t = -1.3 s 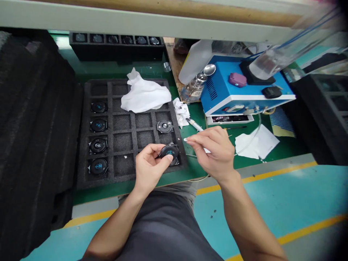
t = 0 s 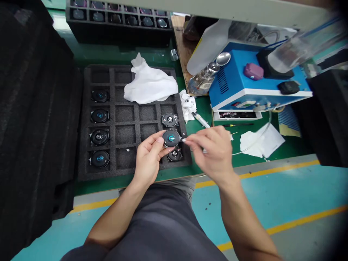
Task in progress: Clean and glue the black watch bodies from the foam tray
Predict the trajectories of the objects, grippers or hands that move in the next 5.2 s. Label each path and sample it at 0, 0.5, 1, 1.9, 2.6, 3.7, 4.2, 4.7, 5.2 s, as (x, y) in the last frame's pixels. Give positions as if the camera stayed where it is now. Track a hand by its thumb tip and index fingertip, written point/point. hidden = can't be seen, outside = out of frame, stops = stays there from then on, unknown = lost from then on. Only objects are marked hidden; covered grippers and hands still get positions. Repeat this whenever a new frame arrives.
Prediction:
black round watch body: (171, 138) (167, 146) (138, 117) (98, 75) stops
black round watch body: (170, 120) (170, 120) (170, 120) (175, 126) (172, 140) (169, 139) (163, 136) (163, 138) (165, 140)
small folded white wipe: (185, 141) (192, 126) (230, 134) (192, 135) hidden hidden (191, 133) stops
left hand: (166, 137)/(167, 133) (167, 150)/(162, 143) (104, 75)/(98, 67) (178, 130)/(175, 120) (175, 145)/(176, 139) (172, 141)/(167, 137) (169, 139)/(160, 134) (169, 143)/(158, 140) (171, 143)/(161, 142)
right hand: (187, 141)/(186, 142) (195, 121)/(194, 123) (252, 130)/(249, 133) (214, 139)/(210, 135) (180, 138)/(178, 142) (182, 141)/(182, 145) (179, 141)/(178, 147) (174, 138)/(174, 141) (177, 137)/(175, 141)

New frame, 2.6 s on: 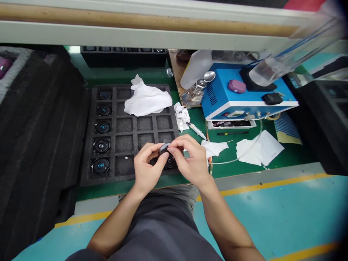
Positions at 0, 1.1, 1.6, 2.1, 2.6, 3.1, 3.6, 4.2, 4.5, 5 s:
black round watch body: (165, 149) (162, 148) (156, 145) (157, 147) (159, 148) (157, 147) (157, 147) (156, 143) (158, 144) (159, 146)
glue syringe: (197, 130) (197, 130) (197, 130) (197, 130) (197, 130) (197, 130) (197, 130) (197, 130) (196, 128) (192, 123)
left hand: (168, 153)/(169, 148) (166, 150)/(161, 145) (162, 147)/(154, 143) (163, 151)/(153, 149) (165, 152)/(155, 151) (161, 150)/(153, 150) (162, 148)/(153, 148) (161, 144)/(153, 138) (162, 145)/(155, 140) (163, 147)/(157, 141)
right hand: (172, 147)/(170, 150) (173, 149)/(173, 153) (171, 150)/(170, 155) (167, 146)/(166, 149) (169, 146)/(167, 150) (167, 146)/(167, 146) (181, 143)/(181, 147) (199, 133)/(198, 136) (203, 134)/(203, 130) (202, 130)/(199, 132)

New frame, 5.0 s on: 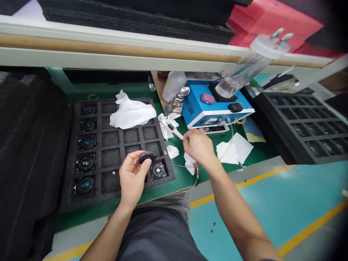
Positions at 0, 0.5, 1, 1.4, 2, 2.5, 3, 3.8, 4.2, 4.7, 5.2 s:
black round watch body: (147, 158) (149, 158) (149, 159) (152, 162) (154, 164) stops
glue syringe: (177, 133) (187, 133) (177, 126) (198, 136) (178, 150) (176, 151) (176, 149) (180, 147) (183, 147) stops
left hand: (151, 159)/(145, 153) (152, 160)/(146, 154) (154, 161)/(148, 155) (156, 163)/(154, 157) (157, 165)/(157, 158) (157, 165)/(157, 157) (157, 165)/(157, 158) (158, 164)/(155, 158) (158, 165)/(154, 159) stops
right hand: (186, 139)/(184, 140) (192, 135)/(192, 135) (183, 119)/(178, 123) (237, 121)/(212, 137) (211, 130)/(200, 159) (207, 131)/(197, 158) (204, 131)/(198, 156) (203, 130)/(201, 152) (210, 132)/(203, 153) (212, 132)/(203, 155) (213, 134)/(205, 155)

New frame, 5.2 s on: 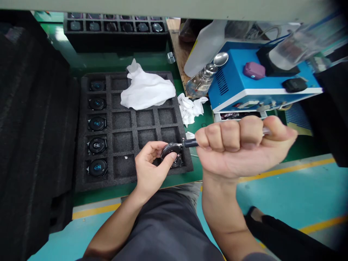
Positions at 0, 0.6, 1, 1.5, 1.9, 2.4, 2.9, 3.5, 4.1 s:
glue syringe: (226, 137) (229, 137) (238, 137) (226, 138) (227, 138) (231, 140) (233, 140) (241, 139) (230, 140)
left hand: (175, 153)/(169, 148) (175, 152)/(167, 148) (173, 150)/(167, 139) (174, 152)/(174, 144) (174, 152)/(174, 145) (174, 152)/(172, 145) (174, 153)/(170, 146) (175, 153)/(172, 141) (176, 154)/(175, 147)
right hand: (291, 116)/(250, 148) (298, 115)/(252, 148) outside/(261, 147) (303, 123)/(247, 149) (295, 114)/(250, 150) (299, 115)/(256, 150) (305, 117)/(259, 151) outside/(268, 151) (297, 116)/(254, 150)

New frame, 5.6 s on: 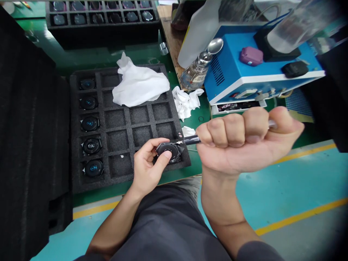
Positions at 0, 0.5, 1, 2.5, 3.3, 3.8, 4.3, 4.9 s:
glue syringe: (227, 132) (228, 132) (230, 133) (233, 135) (234, 138) (231, 137) (234, 138) (239, 139)
right hand: (282, 108)/(251, 140) (293, 106)/(251, 141) (287, 106)/(251, 141) (335, 120)/(255, 144) (293, 107)/(260, 150) (283, 109)/(258, 146) (320, 126)/(260, 151) (316, 115)/(266, 151)

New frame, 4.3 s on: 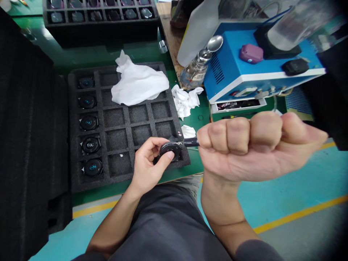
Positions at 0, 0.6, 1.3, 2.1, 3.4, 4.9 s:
glue syringe: (234, 136) (239, 137) (234, 137) (235, 136) (242, 138) (231, 136)
right hand: (321, 123)/(259, 149) (316, 112)/(265, 149) (321, 108)/(263, 150) (327, 107)/(263, 146) (330, 111)/(272, 149) (298, 109)/(258, 143)

